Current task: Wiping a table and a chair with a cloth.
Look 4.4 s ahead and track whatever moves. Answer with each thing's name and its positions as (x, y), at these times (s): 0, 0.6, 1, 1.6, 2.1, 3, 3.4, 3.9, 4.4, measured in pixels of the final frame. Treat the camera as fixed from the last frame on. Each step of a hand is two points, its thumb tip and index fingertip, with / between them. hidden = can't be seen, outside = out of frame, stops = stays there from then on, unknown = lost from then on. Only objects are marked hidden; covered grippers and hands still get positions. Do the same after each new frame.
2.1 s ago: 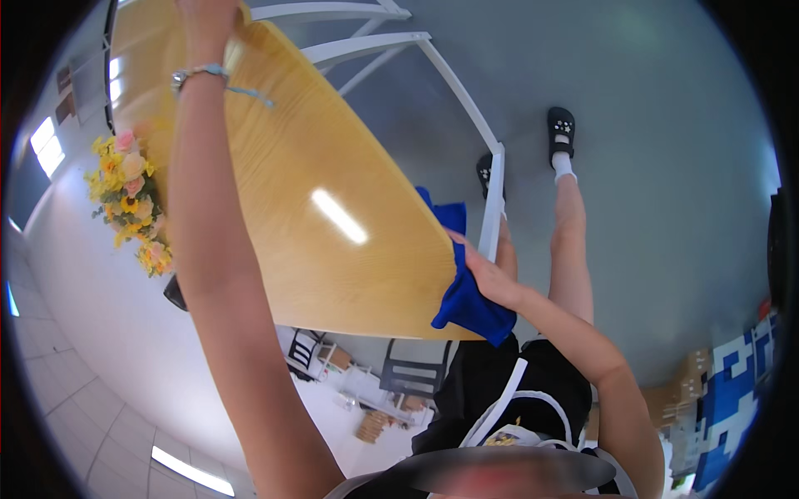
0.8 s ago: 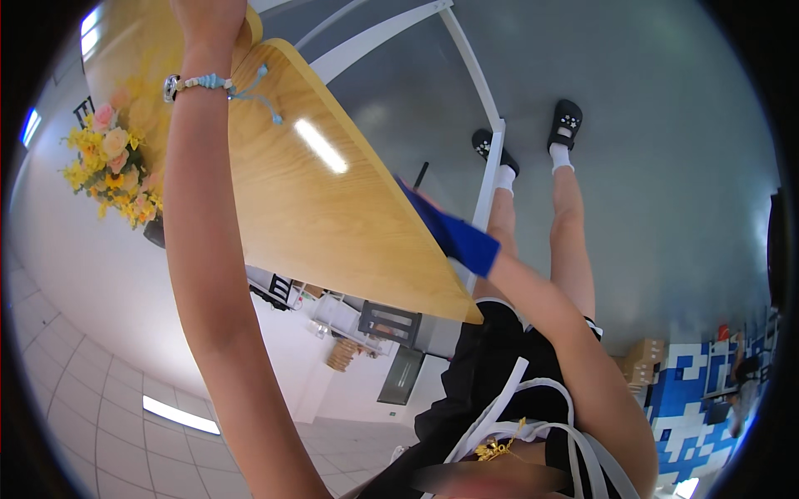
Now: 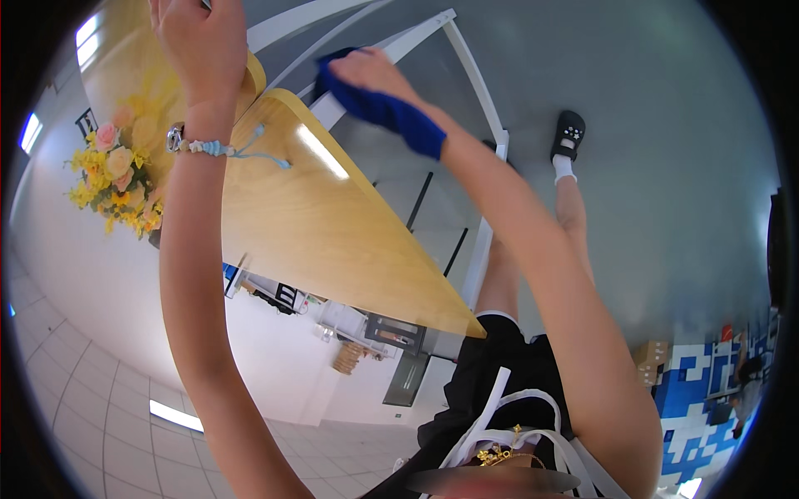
blue cloth: (377, 107) (396, 99) (380, 169) (399, 168) (412, 65) (239, 170) (452, 340) (535, 297) (445, 285)
left hand: outside outside outside outside outside (392, 200)/(327, 193) (503, 294)/(490, 282) (539, 273)/(531, 265) (457, 281)/(462, 276)
right hand: (337, 77)/(333, 74) (359, 69)/(351, 66) (326, 132)/(317, 106) (327, 108)/(336, 84) (342, 16)/(352, 27) (212, 175)/(217, 189) (455, 343)/(451, 340) (518, 327)/(516, 326) (390, 327)/(402, 327)

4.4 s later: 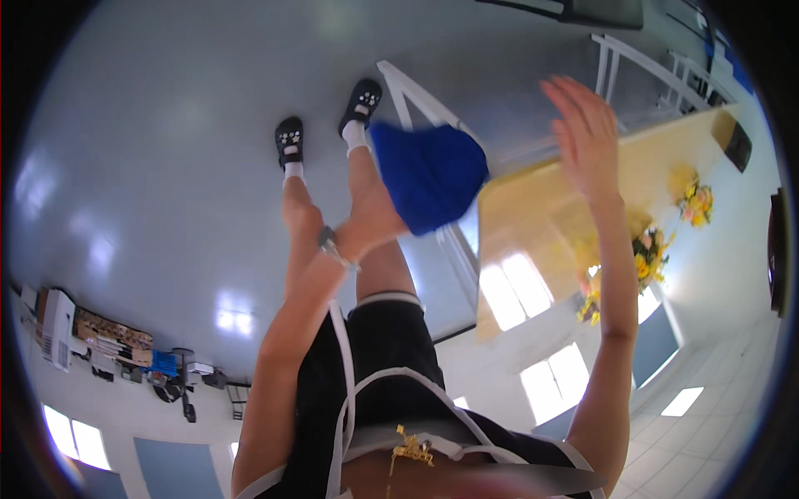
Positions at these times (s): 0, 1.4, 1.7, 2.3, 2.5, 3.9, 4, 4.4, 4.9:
blue cloth: (428, 173) (437, 159) (397, 106) (375, 77) (375, 80) (396, 173) (414, 191) (378, 171) (389, 72)
left hand: (415, 163)/(410, 140) (448, 198)/(424, 182) (409, 124)/(396, 143) (374, 87)/(351, 77) (376, 94)/(354, 81) (399, 194)/(396, 191) (404, 211)/(403, 214) (369, 207)/(363, 191) (362, 208)/(370, 188)
right hand: (554, 116)/(546, 88) (588, 148)/(576, 139) (595, 167)/(576, 163) (621, 207)/(602, 181) (608, 199)/(600, 182) (460, 306)/(454, 299) (423, 269)/(430, 250) (397, 170)/(398, 156) (394, 76)/(407, 67)

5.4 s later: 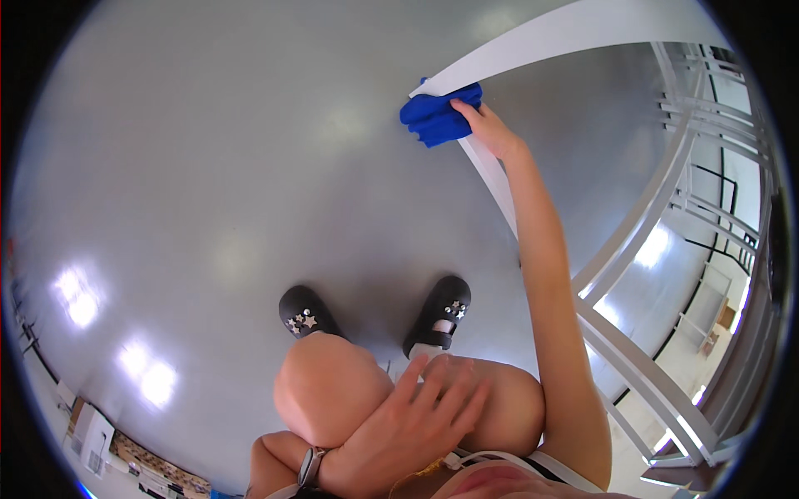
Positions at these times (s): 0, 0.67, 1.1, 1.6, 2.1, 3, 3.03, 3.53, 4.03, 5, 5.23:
blue cloth: (437, 115) (437, 110) (424, 116) (517, 252) (425, 118) (551, 179) (543, 171) (511, 160) (462, 140) (531, 265) (536, 272)
left hand: (456, 413)/(472, 381) (453, 418)/(471, 386) (454, 415)/(471, 386) (444, 432)/(464, 406) (446, 434)/(466, 402) (436, 436)/(458, 407) (436, 436)/(458, 407) (439, 433)/(459, 408) (442, 430)/(463, 403) (433, 444)/(462, 407) (438, 441)/(456, 405)
right hand: (449, 101)/(445, 100) (436, 115)/(446, 102) (427, 111)/(449, 97) (518, 257)/(536, 233) (439, 123)/(439, 103) (563, 196)/(580, 173) (554, 189)/(570, 167) (516, 163)/(529, 150) (460, 153)/(482, 134) (531, 276)/(544, 255) (531, 282)/(540, 263)

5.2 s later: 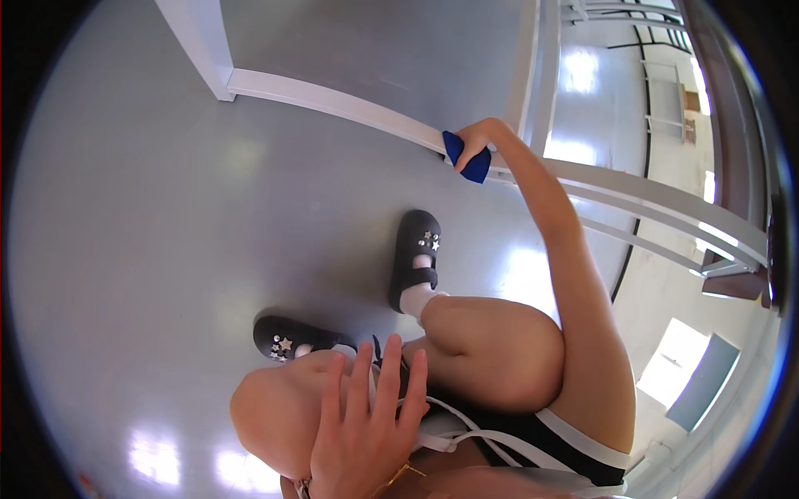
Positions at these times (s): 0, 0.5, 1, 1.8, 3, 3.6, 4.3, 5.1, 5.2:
blue cloth: (466, 157) (453, 150) (449, 177) (504, 174) (459, 171) (484, 169) (509, 170) (521, 164) (572, 169)
left hand: (425, 403)/(418, 360) (435, 405)/(437, 355) (439, 404)/(442, 357) (448, 396)/(444, 356) (434, 391)/(436, 352) (441, 395)/(440, 354) unknown
right hand: (466, 170)/(465, 147) (471, 163)/(468, 143) (461, 181)/(449, 168) (520, 186)/(514, 169) (460, 165)/(470, 157) (490, 156)/(500, 152) (511, 163)/(524, 155) (529, 156)/(547, 155) (579, 161)/(599, 162)

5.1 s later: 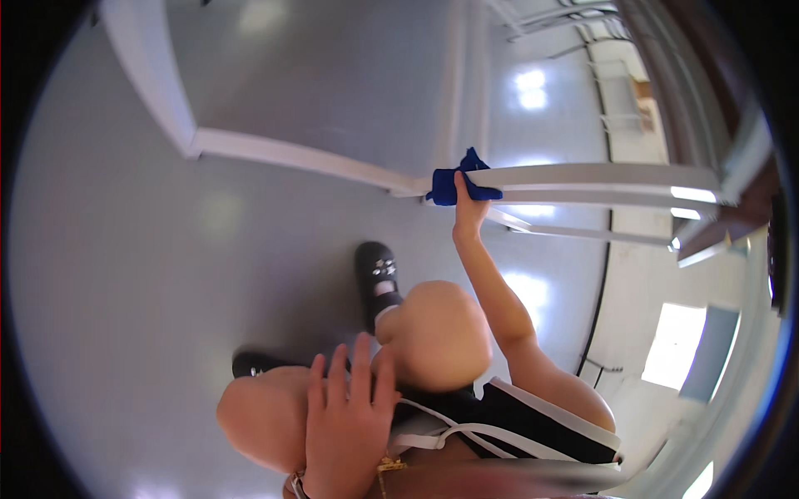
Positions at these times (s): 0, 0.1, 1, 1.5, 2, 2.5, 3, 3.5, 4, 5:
blue cloth: (459, 182) (505, 176) (679, 200) (700, 196) (515, 109) (436, 164) (396, 187) (406, 237) (675, 219) (637, 252)
left hand: (390, 393)/(385, 354) (382, 381)/(378, 339) (376, 335)/(369, 296) (386, 351)/(378, 312) (407, 369)/(398, 325) (407, 394)/(389, 350) (407, 392)/(393, 352) (355, 340)/(346, 324) (331, 272)/(321, 272) (553, 337)/(554, 336)
right hand: (463, 173)/(484, 169) (509, 166)/(533, 163) (676, 179)/(695, 191) (688, 178)/(723, 188) (534, 129)/(517, 101) (447, 173)/(447, 153) (406, 196)/(392, 167) (430, 246)/(422, 211) (665, 207)/(692, 224) (644, 253)/(643, 247)

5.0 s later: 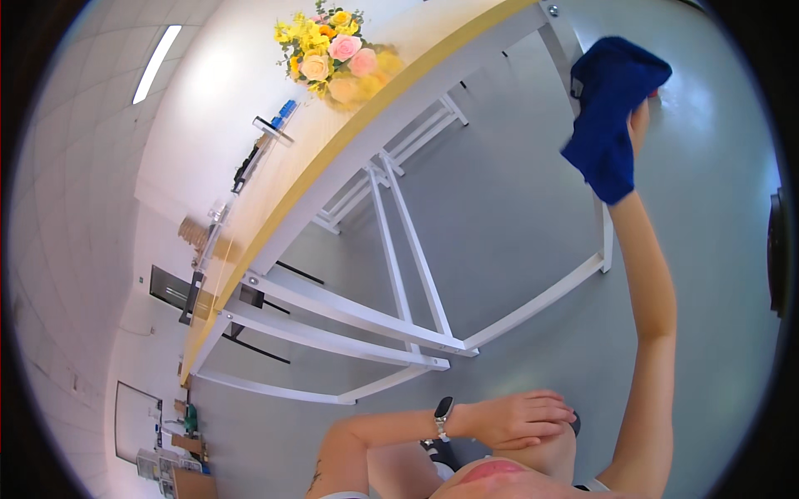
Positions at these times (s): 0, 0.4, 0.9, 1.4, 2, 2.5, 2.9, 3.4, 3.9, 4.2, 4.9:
blue cloth: (609, 110) (559, 94) (355, 258) (295, 292) (317, 288) (346, 300) (347, 320) (286, 308) (439, 344) (448, 348) (440, 335)
left hand: (542, 438)/(557, 432) (549, 461)/(566, 445) (491, 451)/(499, 443) (477, 449)/(484, 441) (341, 361)/(335, 355) (373, 341)/(359, 324) (348, 337)/(321, 322) (256, 281)/(243, 288) (430, 334)/(412, 331) (460, 352)/(446, 349) (424, 332)/(433, 323)
right hand: (611, 84)/(600, 84) (515, 90)/(515, 59) (293, 262)/(290, 229) (289, 297)/(282, 265) (344, 314)/(325, 284) (368, 325)/(369, 311) (353, 378)/(354, 354) (354, 366)/(342, 359) (439, 320)/(429, 310) (484, 321)/(480, 313) (505, 300)/(503, 294)

